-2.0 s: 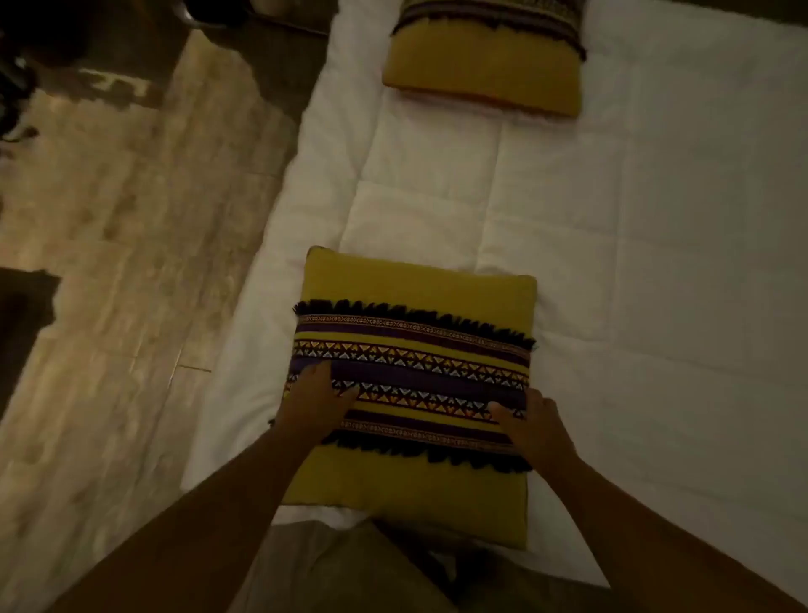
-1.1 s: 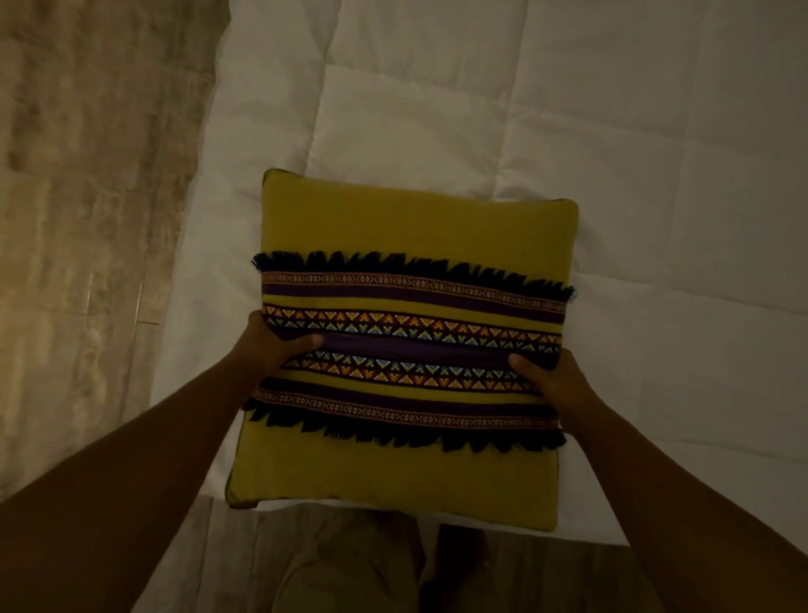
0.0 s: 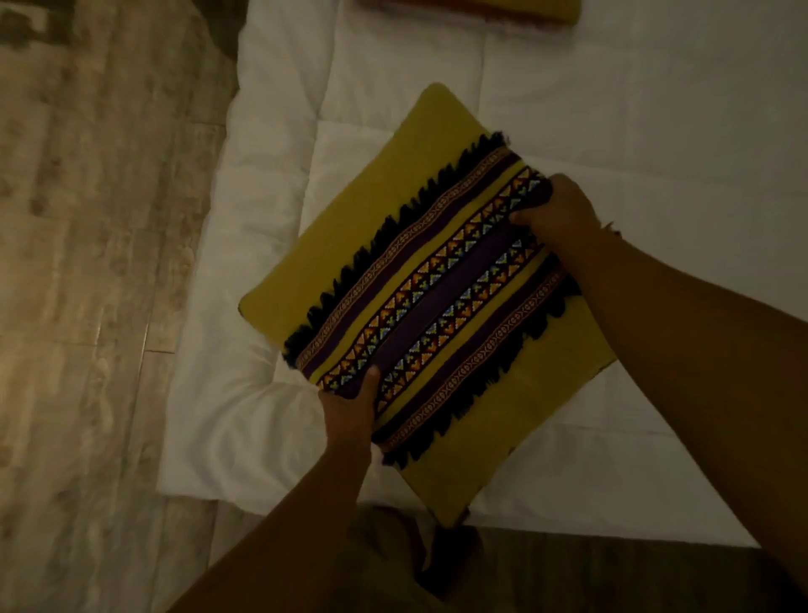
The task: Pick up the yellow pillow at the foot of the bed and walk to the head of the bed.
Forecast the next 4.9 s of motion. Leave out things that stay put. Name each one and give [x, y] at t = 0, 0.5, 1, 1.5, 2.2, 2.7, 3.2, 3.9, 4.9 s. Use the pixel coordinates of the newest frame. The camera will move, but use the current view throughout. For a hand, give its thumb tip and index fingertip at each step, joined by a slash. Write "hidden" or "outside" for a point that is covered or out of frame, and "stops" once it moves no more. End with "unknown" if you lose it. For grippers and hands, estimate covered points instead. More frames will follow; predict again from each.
olive-yellow pillow with purple patterned band: [439, 301] [444, 315] [444, 316] [444, 316] [447, 320] [429, 346] [426, 340] [446, 344] hidden
left hand: [376, 367]/[338, 365] [404, 382]/[358, 394] [361, 362]/[310, 385] [371, 242]/[314, 216] [376, 251]/[342, 244] [336, 320]/[301, 320] [330, 318]/[298, 310] [342, 323]/[321, 299] unknown
right hand: [504, 219]/[531, 200] [483, 235]/[505, 214] [506, 247]/[533, 229] [539, 319]/[576, 340] [540, 323]/[549, 331] [516, 311]/[531, 315] [524, 324]/[549, 302] [541, 328]/[556, 311] unknown

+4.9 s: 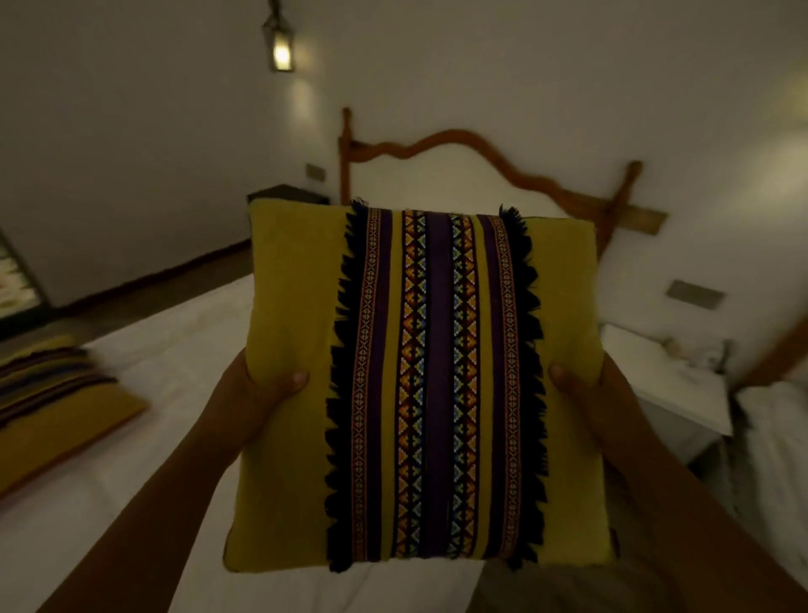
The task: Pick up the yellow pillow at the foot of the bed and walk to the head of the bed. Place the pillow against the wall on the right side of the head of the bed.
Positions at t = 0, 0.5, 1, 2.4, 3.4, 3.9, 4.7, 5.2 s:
olive-yellow pillow with purple patterned band: [439, 386] [623, 331] [621, 294] [594, 259] [522, 263] [521, 262] [522, 267] [514, 269]
left hand: [303, 375]/[287, 342] [525, 306]/[492, 281] [547, 271]/[527, 252] [560, 236]/[540, 236] [490, 243]/[480, 243] [490, 246]/[483, 243] [494, 255]/[482, 248] [483, 269]/[474, 265]
right hand: [553, 367]/[565, 343] [744, 332]/[743, 317] [714, 295]/[716, 289] [648, 250]/[644, 257] [559, 269]/[562, 272] [556, 272]/[564, 271] [558, 276]/[562, 272] [558, 287]/[560, 288]

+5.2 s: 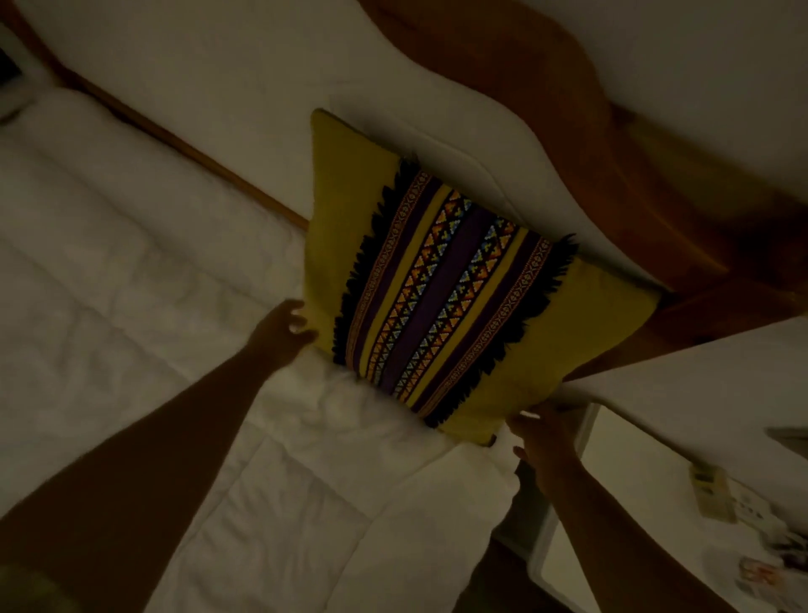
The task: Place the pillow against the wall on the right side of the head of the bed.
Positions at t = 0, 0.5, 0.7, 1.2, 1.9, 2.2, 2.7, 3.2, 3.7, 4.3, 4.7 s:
left hand: [319, 333]/[304, 306] outside/[285, 583] outside outside unknown
right hand: [507, 417]/[514, 404] [454, 529]/[452, 509] outside/[437, 610] outside unknown

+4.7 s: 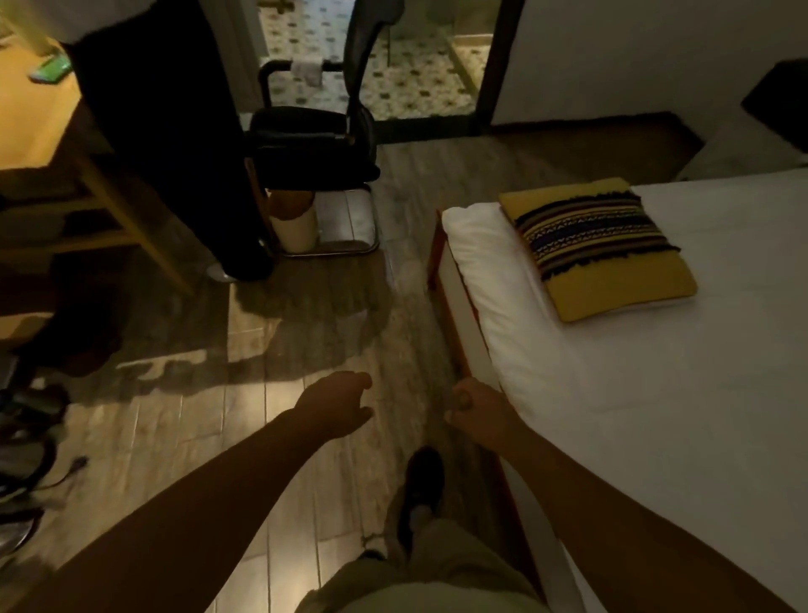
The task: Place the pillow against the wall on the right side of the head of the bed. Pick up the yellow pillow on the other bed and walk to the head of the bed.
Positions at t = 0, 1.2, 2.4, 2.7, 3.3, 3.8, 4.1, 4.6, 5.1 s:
left hand: [374, 409]/[369, 380] [409, 114]/[417, 110] [603, 151]/[623, 164] [601, 158]/[613, 177] [607, 154]/[619, 172] [641, 177]/[649, 195] [645, 187]/[652, 206] [640, 220]/[657, 246] [646, 217]/[651, 250]
right hand: [450, 412]/[453, 404] [450, 144]/[460, 149] [587, 172]/[592, 190] [577, 168]/[576, 185] [568, 165]/[565, 184] [593, 180]/[586, 191] [585, 197]/[577, 212] [556, 241]/[536, 259] [562, 241]/[541, 265]

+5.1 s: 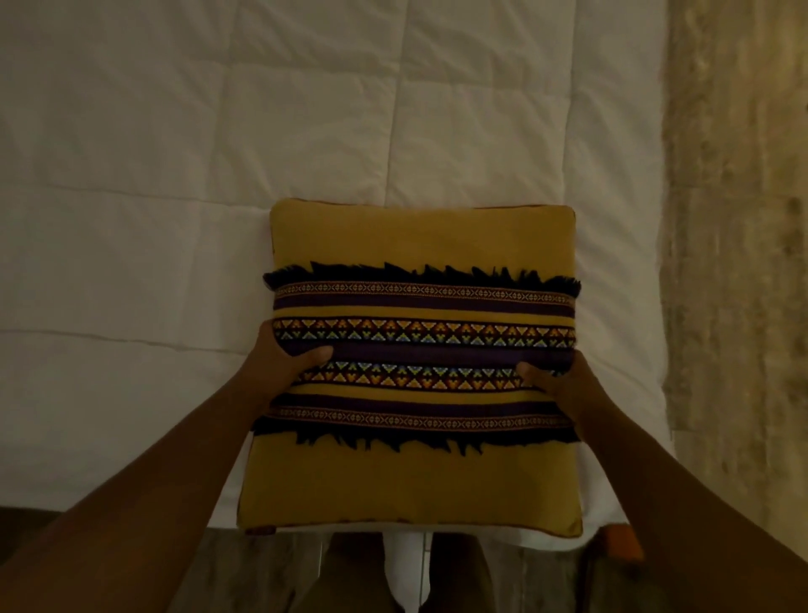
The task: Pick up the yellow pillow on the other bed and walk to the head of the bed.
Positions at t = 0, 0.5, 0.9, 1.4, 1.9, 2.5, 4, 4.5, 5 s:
mustard-yellow pillow with purple patterned band: [423, 355] [418, 338] [431, 327] [432, 334] [434, 333] [433, 338] [425, 346] [430, 343] [443, 327]
left hand: [334, 350]/[296, 316] [321, 379]/[287, 357] [375, 411]/[348, 413] [383, 409]/[346, 419] [343, 400]/[279, 389] [359, 299]/[330, 251] [335, 342]/[309, 314] [341, 330]/[327, 303] [314, 321]/[294, 276]
right hand: [515, 365]/[535, 346] [515, 297]/[526, 275] [491, 224]/[502, 199] [484, 244]/[500, 219] [509, 290]/[544, 245] [519, 405]/[579, 397] [531, 350]/[559, 318] [532, 339]/[539, 315] [587, 310]/[589, 276]

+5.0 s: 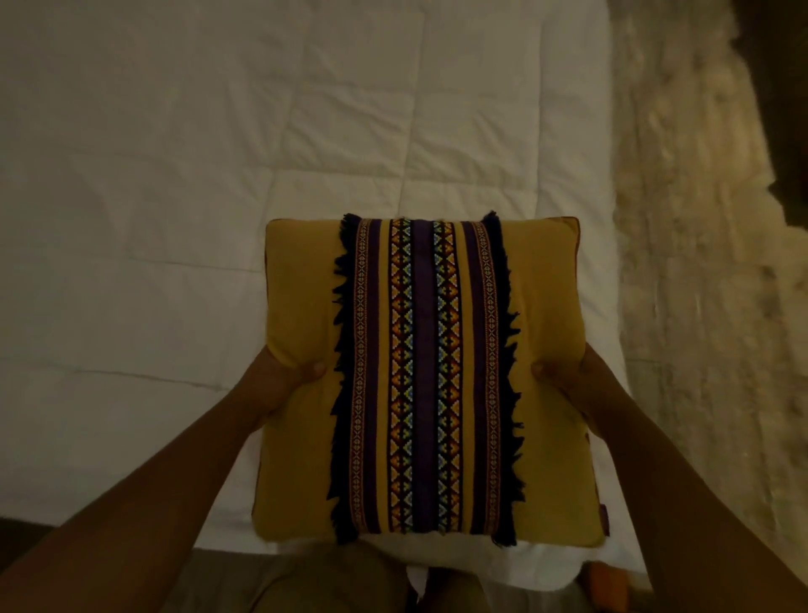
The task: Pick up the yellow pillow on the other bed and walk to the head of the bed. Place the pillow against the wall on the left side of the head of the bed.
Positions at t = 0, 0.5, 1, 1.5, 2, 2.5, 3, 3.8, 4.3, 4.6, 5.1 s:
mustard-yellow pillow with purple patterned band: [425, 374] [397, 308] [197, 387] outside outside outside outside outside outside outside outside
left hand: [330, 366]/[316, 333] [198, 318]/[193, 255] outside outside unknown
right hand: [533, 363]/[542, 337] [598, 269]/[606, 213] [474, 279]/[476, 177] [100, 486]/[53, 352] outside outside outside outside outside outside outside

